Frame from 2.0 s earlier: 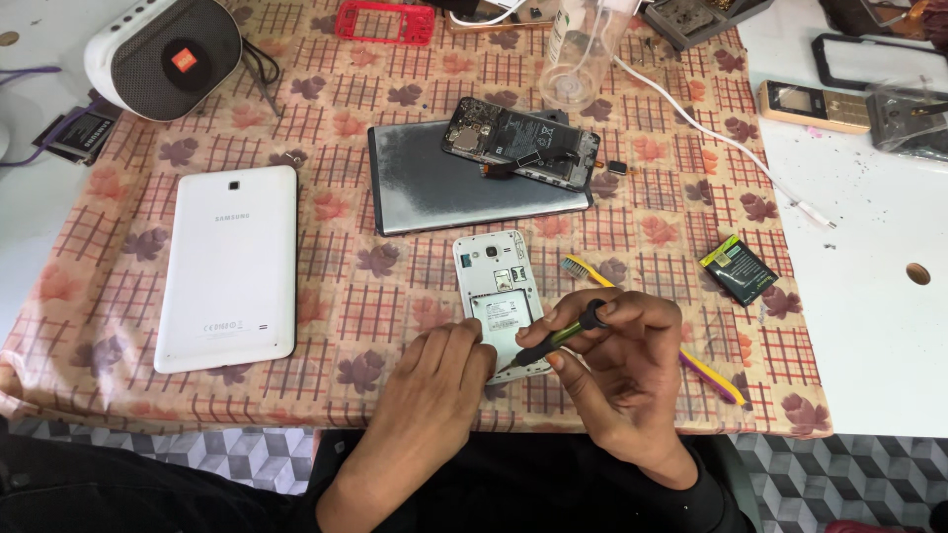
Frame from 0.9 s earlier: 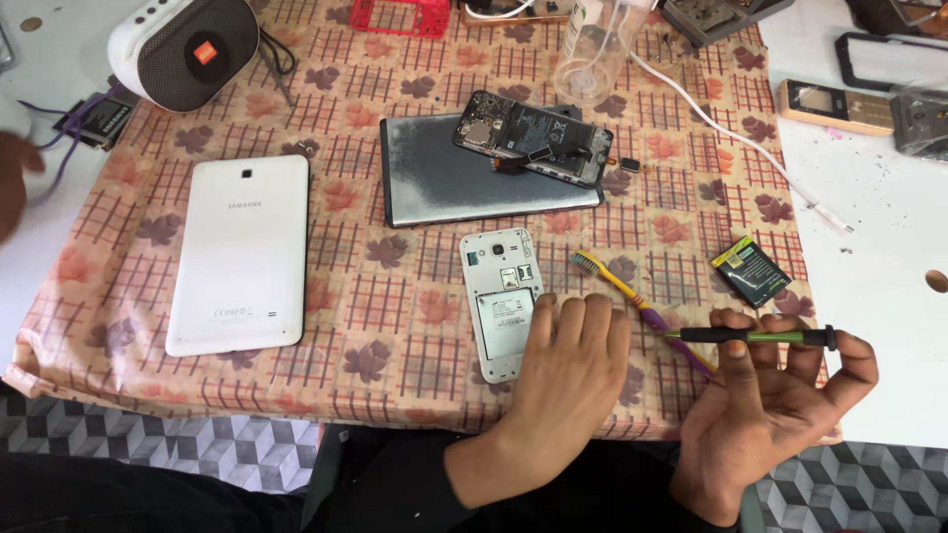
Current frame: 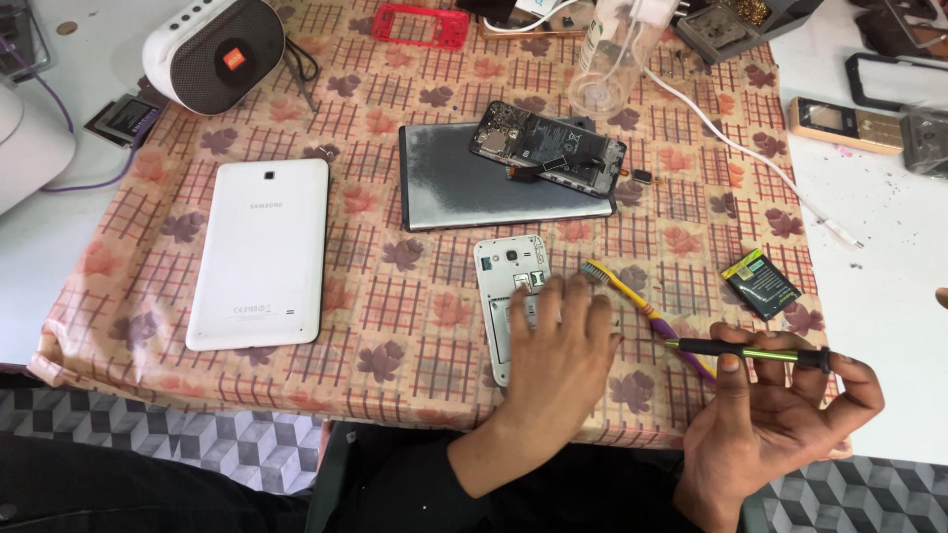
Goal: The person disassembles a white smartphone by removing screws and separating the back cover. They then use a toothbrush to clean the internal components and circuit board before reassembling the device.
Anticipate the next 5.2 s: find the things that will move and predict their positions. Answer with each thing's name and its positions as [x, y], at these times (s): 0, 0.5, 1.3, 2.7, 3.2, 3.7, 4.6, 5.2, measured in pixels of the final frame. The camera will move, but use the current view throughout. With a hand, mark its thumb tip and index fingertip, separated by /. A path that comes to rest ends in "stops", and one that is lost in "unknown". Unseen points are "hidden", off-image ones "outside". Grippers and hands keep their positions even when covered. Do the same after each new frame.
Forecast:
white smartphone body: [515, 308] [510, 297] [503, 311] [529, 348] stops
white phone back frame: [515, 305] [510, 294] [506, 308] [532, 347] stops
black and green screwdriver: [745, 351] [742, 350] [640, 354] [579, 350] [577, 351] [578, 340] [569, 361] [580, 361]
left hand: [618, 340]/[594, 304] [565, 339]/[545, 289] [514, 353]/[517, 273] [524, 412]/[543, 293] stops
right hand: [727, 357]/[821, 366] [727, 353]/[817, 362] [627, 367]/[709, 346] [572, 367]/[634, 325] [550, 367]/[611, 329] [552, 356]/[617, 311] [551, 403]/[610, 343] [563, 386]/[633, 335]

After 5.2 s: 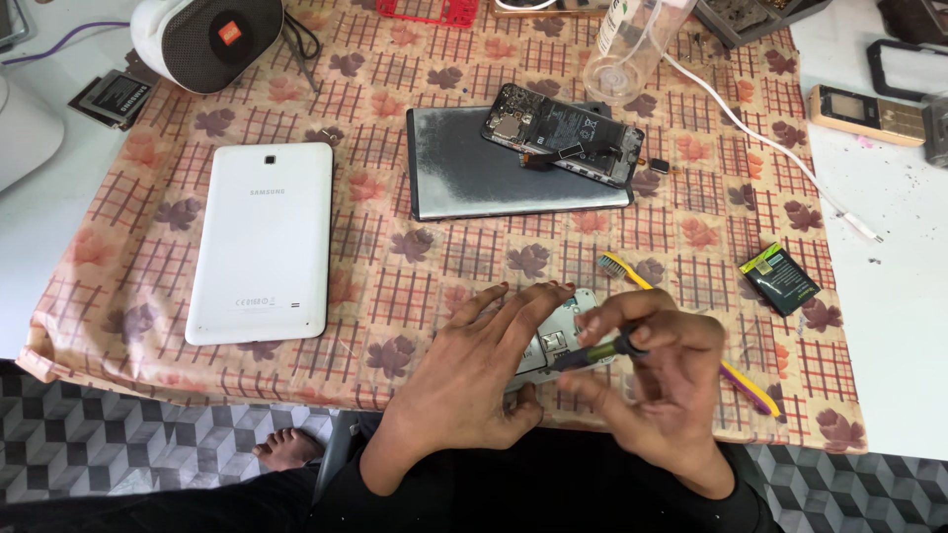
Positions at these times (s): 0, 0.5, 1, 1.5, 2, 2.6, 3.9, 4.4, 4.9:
white smartphone body: [536, 342] [536, 341] [535, 342] [536, 340] [536, 341] [535, 341] [530, 341] [528, 339] [518, 335]
white phone back frame: [539, 341] [539, 339] [538, 340] [539, 339] [539, 340] [538, 340] [533, 339] [530, 338] [521, 335]
black and green screwdriver: [590, 354] [593, 347] [595, 347] [595, 346] [593, 354] [586, 353] [600, 343] [636, 336] [736, 339]
left hand: [532, 404]/[555, 285] [533, 401]/[552, 286] [529, 398]/[552, 285] [525, 395]/[549, 285] [529, 394]/[553, 283] [529, 399]/[554, 285] [514, 360]/[541, 322] [546, 380]/[548, 353] [561, 351]/[566, 339]
right hand: [571, 379]/[646, 329] [592, 367]/[645, 321] [591, 368]/[648, 326] [591, 363]/[652, 325] [581, 371]/[652, 332] [560, 397]/[635, 335] [597, 360]/[662, 312] [628, 349]/[721, 305] [719, 339]/[825, 332]

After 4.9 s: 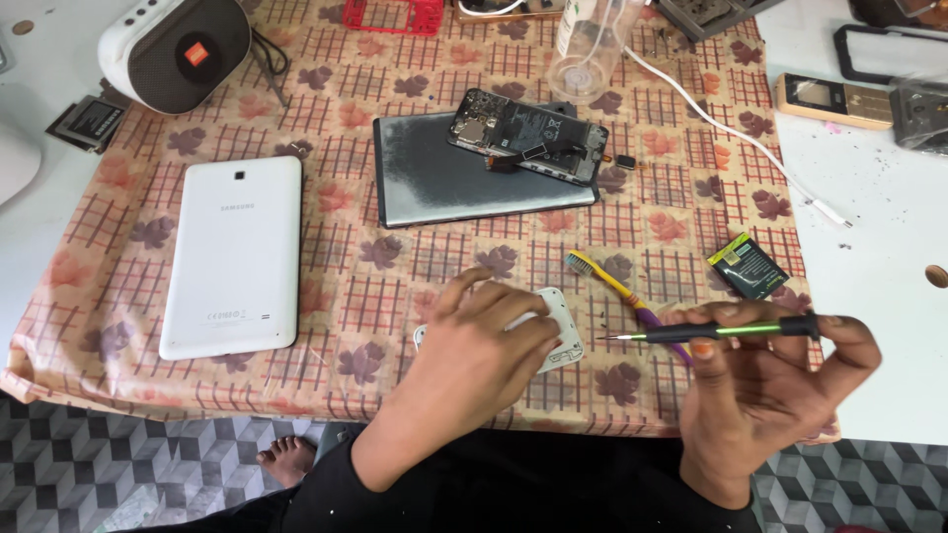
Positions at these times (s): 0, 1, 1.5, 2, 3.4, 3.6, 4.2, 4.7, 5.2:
white smartphone body: [501, 336] [507, 353] [532, 343] [529, 343] [558, 374] [561, 372] [555, 378] [542, 381] [535, 378]
white phone back frame: [504, 336] [511, 352] [532, 340] [529, 341] [556, 371] [559, 369] [553, 375] [540, 378] [533, 375]
black and green screwdriver: [715, 330] [779, 387] [625, 283] [626, 309] [654, 441] [668, 440] [666, 436] [622, 470] [588, 515]
left hand: [544, 350]/[548, 338] [492, 415]/[456, 306] [539, 444]/[523, 384] [523, 462]/[524, 393] [519, 419]/[499, 324] [531, 410]/[471, 287] [543, 425]/[479, 298] [539, 448]/[537, 431] [536, 458]/[539, 432]
right hand: [698, 331]/[802, 319] [750, 389]/[776, 353] [629, 295]/[668, 214] [626, 327]/[662, 251] [700, 451]/[639, 414] [703, 447]/[642, 406] [681, 455]/[609, 417] [640, 463]/[618, 428] [592, 441]/[591, 428]

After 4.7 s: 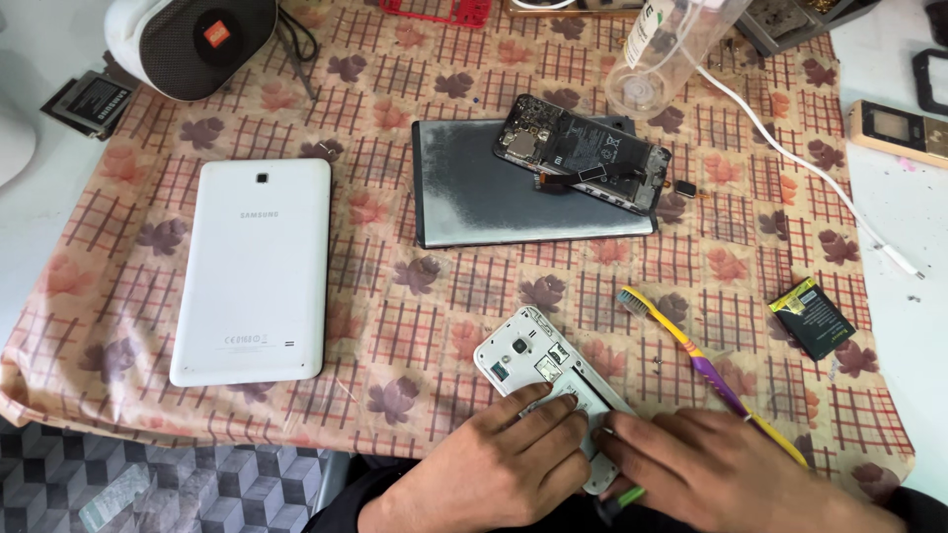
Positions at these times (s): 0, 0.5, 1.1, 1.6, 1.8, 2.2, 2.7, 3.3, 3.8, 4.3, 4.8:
white smartphone body: [560, 400] [556, 397] [557, 396] [565, 402] [564, 402] [564, 403] [565, 404] [565, 400] [551, 422] [545, 422] [536, 421]
white phone back frame: [558, 397] [554, 394] [555, 393] [790, 298] [758, 300] [709, 257] stops
black and green screwdriver: [634, 493] outside [639, 518] [931, 363] [904, 367] [763, 315] [767, 294] [725, 357] stops
yellow and purple toothbrush: [711, 373] [711, 373] [711, 373] [711, 373] [711, 373] [711, 373] [711, 373] [711, 373] [717, 370] [628, 427] [612, 435]
small blue circuit board: hidden hidden hidden [541, 374] [540, 374] [538, 375] [542, 372] [542, 367] [524, 409] [519, 403] [506, 413]
left hand: [558, 474]/[556, 457] [555, 485]/[559, 458] [553, 476]/[563, 437] [546, 425]/[533, 344] [545, 431]/[532, 347] [528, 420]/[525, 355] [521, 411]/[518, 362] [503, 410]/[524, 367] [504, 412]/[535, 372] [526, 431]/[517, 375] [528, 474]/[510, 360]
right hand: [654, 488]/[635, 452] [607, 464]/[608, 452] [637, 498]/[602, 446] [856, 313]/[846, 302] [825, 318]/[825, 303] [739, 348]/[735, 298] [771, 319]/[761, 255] [702, 441]/[716, 402] [748, 414]/[748, 369] [620, 477]/[639, 392] [605, 491]/[625, 398]

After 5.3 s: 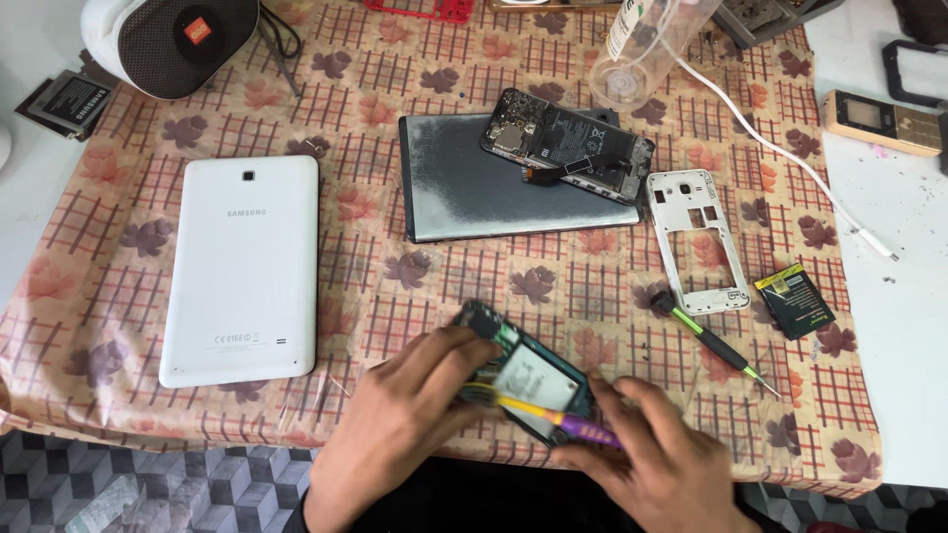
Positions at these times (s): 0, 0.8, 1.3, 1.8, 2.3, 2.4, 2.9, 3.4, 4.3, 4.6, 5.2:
white smartphone body: [520, 373] [455, 340] stops
yellow and purple toothbrush: [572, 425] [728, 438] [683, 460] [649, 446] [632, 439] [641, 439] [654, 438] [677, 439] [699, 446] [681, 434] [659, 393]
small blue circuit board: [480, 388] [592, 391] [583, 392] [583, 390] [585, 391] [585, 390] [586, 391] [583, 390] [575, 388] [570, 389] [578, 396]
left hand: [488, 415]/[480, 346] [538, 441]/[579, 388] [551, 469]/[558, 432] [536, 466]/[552, 422] [553, 457]/[555, 422] [551, 459]/[554, 424] [559, 464]/[552, 429] [556, 464]/[549, 429] [554, 462]/[560, 411] [548, 463]/[557, 414] [559, 459]/[563, 412]
right hand: [560, 461]/[598, 383] [760, 478]/[751, 439] [727, 503]/[712, 463] [706, 491]/[683, 455] [705, 494]/[671, 448] [707, 493]/[675, 450] [714, 489]/[688, 450] [727, 488]/[708, 456] [746, 488]/[721, 447] [746, 489]/[713, 448] [740, 460]/[704, 409]

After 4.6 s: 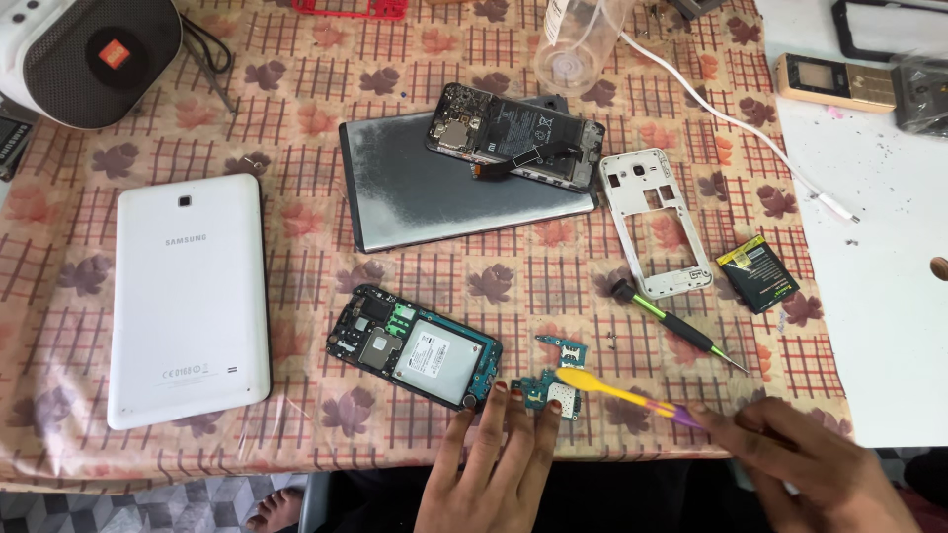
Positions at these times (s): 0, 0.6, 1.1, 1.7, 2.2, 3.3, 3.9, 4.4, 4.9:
yellow and purple toothbrush: [671, 412] [646, 373] [701, 466] [741, 437] [727, 428] [659, 430] [631, 397] [670, 443] [632, 449]
small blue circuit board: [554, 379] [562, 385] [557, 380] [560, 403] [557, 388] [554, 374] [556, 385] [562, 386] [531, 374]
left hand: [537, 455]/[543, 406] [547, 451]/[548, 404] [574, 443]/[547, 408] [528, 432]/[539, 415] [518, 427]/[553, 387] [546, 452]/[549, 406] [541, 453]/[542, 414] [560, 481]/[550, 436] [546, 457]/[543, 432]
right hand: [739, 459]/[704, 421] [731, 431]/[691, 384] [769, 490]/[737, 453] [780, 471]/[766, 424] [765, 468]/[748, 423] [717, 471]/[696, 435] [694, 444]/[665, 408] [727, 476]/[704, 443] [692, 478]/[660, 446]

